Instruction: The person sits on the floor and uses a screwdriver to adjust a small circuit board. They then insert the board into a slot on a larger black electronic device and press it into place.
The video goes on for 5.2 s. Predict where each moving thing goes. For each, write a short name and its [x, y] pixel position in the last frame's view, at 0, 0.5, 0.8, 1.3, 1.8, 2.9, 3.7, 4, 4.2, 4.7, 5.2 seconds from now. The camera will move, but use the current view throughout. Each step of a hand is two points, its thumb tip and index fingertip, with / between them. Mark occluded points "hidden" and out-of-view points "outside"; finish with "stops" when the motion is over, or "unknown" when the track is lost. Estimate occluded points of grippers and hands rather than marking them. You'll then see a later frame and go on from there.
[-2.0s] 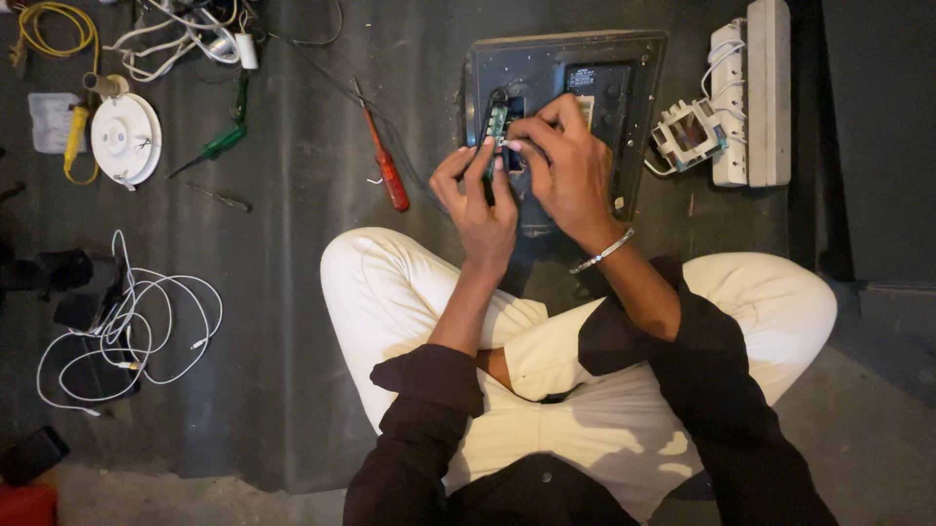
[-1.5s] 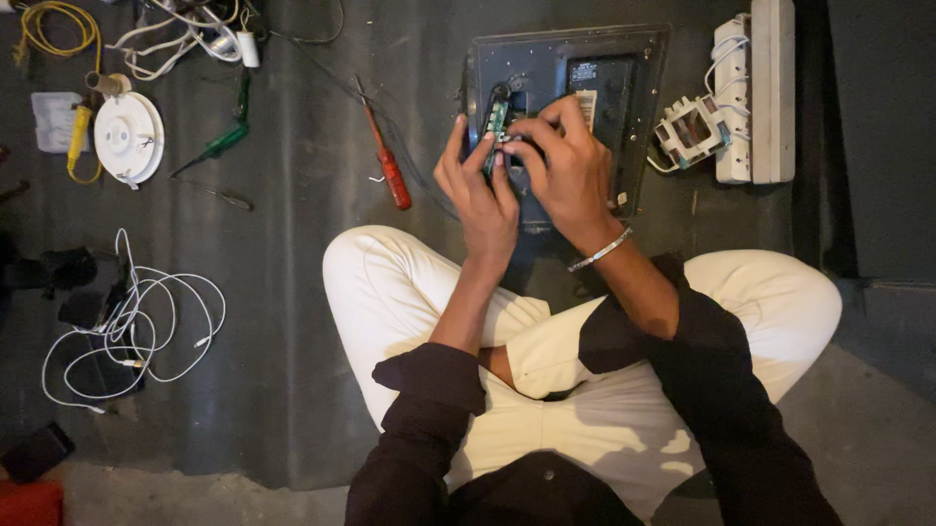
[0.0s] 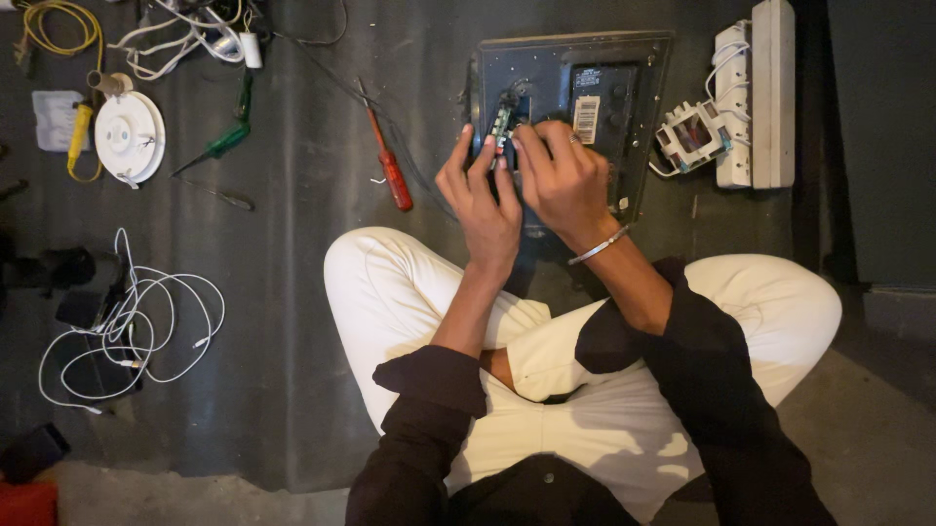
left hand: [501, 165]/[491, 141] [500, 166]/[489, 145] [500, 166]/[489, 145] [501, 162]/[489, 144] [506, 159]/[497, 141] [514, 167]/[504, 138] stops
right hand: [519, 143]/[521, 131] [519, 140]/[521, 126] [517, 138]/[523, 125] [517, 145]/[524, 136] [522, 142]/[526, 137] [525, 140]/[529, 135] [524, 143]/[529, 133] [521, 162]/[530, 132] [525, 163]/[528, 128] [525, 141]/[530, 133] [530, 136]/[533, 128]

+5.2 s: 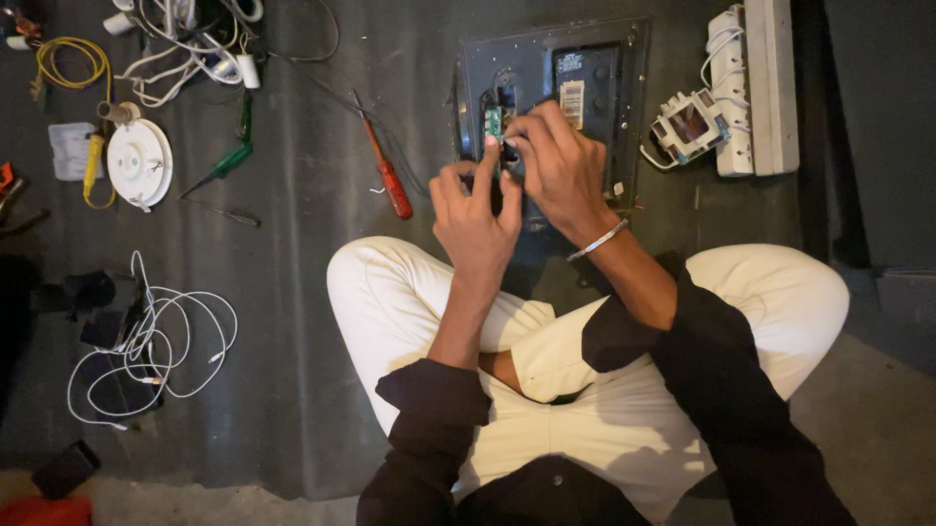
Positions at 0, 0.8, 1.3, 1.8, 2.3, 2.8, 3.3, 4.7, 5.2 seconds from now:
small green circuit board with black faceplate: [493, 131] [491, 135] [489, 143] [489, 144] [486, 144] [481, 150] [482, 150] [483, 137] [486, 132]
left hand: [505, 175]/[493, 141] [508, 169]/[492, 141] [509, 177]/[489, 152] [512, 181]/[487, 152] [513, 179]/[485, 151] [514, 177]/[474, 155] [516, 182]/[475, 154] [502, 175]/[484, 141] [499, 182]/[485, 139]
right hand: [515, 138]/[517, 130] [512, 150]/[513, 139] [509, 160]/[511, 148] [508, 155]/[510, 138] [509, 156]/[508, 141] [505, 146]/[505, 134] [503, 150]/[501, 128] [512, 151]/[511, 133] [512, 148]/[512, 132]

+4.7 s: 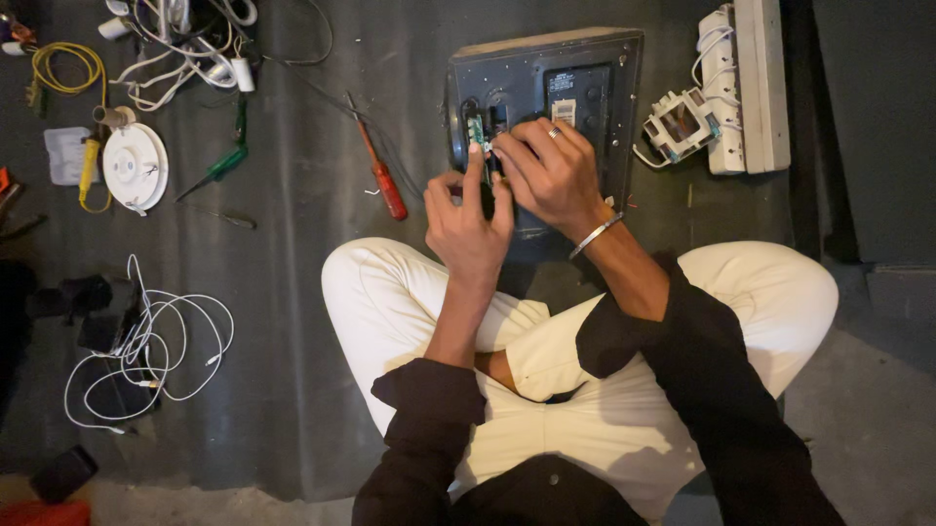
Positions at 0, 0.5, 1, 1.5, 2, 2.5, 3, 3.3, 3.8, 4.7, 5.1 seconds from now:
small green circuit board with black faceplate: [475, 140] [478, 135] [482, 135] [484, 134] [484, 139] [489, 144] [495, 145] [498, 143] [492, 140] [494, 133] [497, 127]
left hand: [495, 177]/[477, 144] [492, 184]/[478, 142] [488, 191]/[483, 143] [496, 190]/[488, 146] [514, 190]/[479, 140] [523, 188]/[464, 135] [517, 191]/[470, 150] [513, 193]/[476, 151] [511, 198]/[475, 148] [499, 193]/[488, 142] [504, 184]/[491, 141]
right hand: [505, 154]/[503, 136] [505, 151]/[504, 135] [508, 152]/[505, 134] [510, 149]/[503, 133] [504, 150]/[506, 133] [514, 151]/[511, 129] [511, 166]/[510, 149] [513, 171]/[512, 155] [496, 177]/[507, 138] [499, 194]/[507, 125] [504, 166]/[510, 116]

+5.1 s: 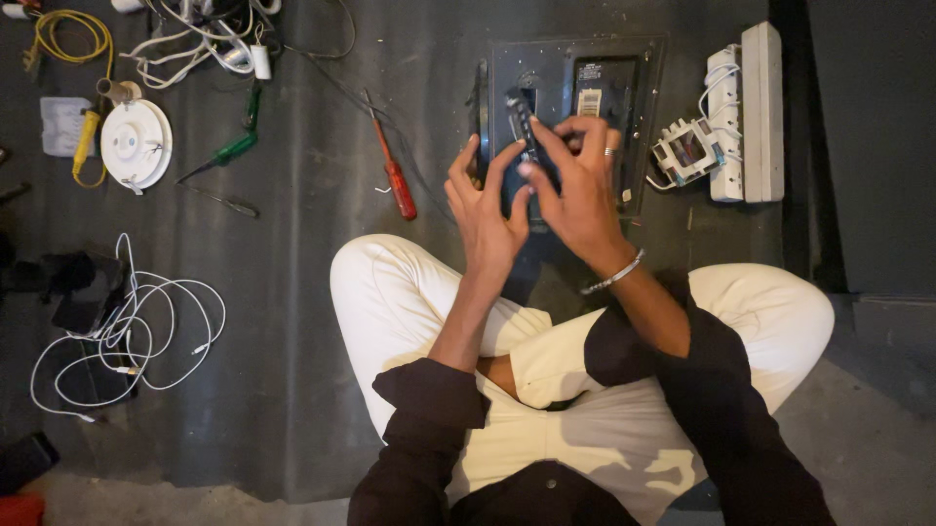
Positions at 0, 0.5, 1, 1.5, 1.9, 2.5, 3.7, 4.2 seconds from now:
right hand: [525, 173]/[536, 125] [530, 165]/[544, 113] [532, 163]/[545, 112] [538, 158]/[542, 129] [537, 165]/[534, 128] [541, 195]/[540, 146] [544, 193]/[527, 96] [550, 198]/[533, 120]

